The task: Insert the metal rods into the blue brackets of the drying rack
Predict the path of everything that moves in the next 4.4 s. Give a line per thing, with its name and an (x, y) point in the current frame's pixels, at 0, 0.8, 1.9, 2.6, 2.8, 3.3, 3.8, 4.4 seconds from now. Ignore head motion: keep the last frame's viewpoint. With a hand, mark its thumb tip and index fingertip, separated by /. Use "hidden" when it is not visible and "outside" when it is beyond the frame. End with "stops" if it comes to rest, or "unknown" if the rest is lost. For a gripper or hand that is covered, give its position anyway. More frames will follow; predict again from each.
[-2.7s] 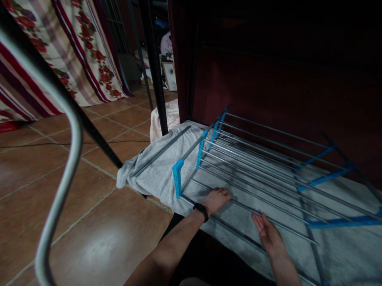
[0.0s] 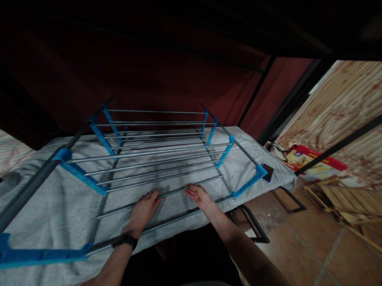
thin silver metal rod: (169, 193) (177, 193) (179, 194) (180, 193) (181, 193) (180, 193) (177, 193) (181, 188)
right hand: (190, 186)/(191, 186) (190, 188)/(192, 187) (192, 190)/(193, 187) (193, 190)/(194, 186) (193, 189)/(194, 186) (193, 189)/(194, 187) (191, 189)/(193, 187) (202, 182)/(204, 181)

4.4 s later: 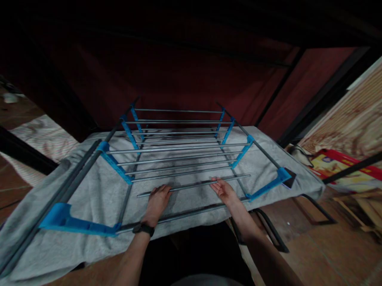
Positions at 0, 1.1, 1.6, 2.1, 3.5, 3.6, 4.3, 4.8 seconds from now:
thin silver metal rod: (196, 184) (196, 192) (194, 191) (187, 192) (230, 126) (215, 117) (187, 184) (189, 188)
left hand: (170, 192)/(172, 191) (141, 209)/(149, 202) (139, 212)/(148, 202) (146, 209)/(156, 200) (170, 188)/(174, 178) (169, 191)/(175, 182) (183, 206)/(191, 195) (175, 198)/(181, 190)

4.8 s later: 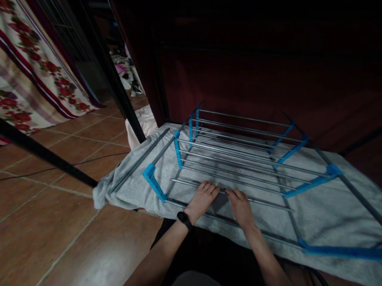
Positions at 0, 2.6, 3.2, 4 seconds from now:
left hand: (213, 196)/(220, 190) (197, 195)/(206, 192) (191, 189)/(198, 188) (188, 187)/(196, 185)
right hand: (233, 199)/(223, 191) (253, 204)/(253, 204) (257, 200)/(258, 201) (264, 200)/(265, 201)

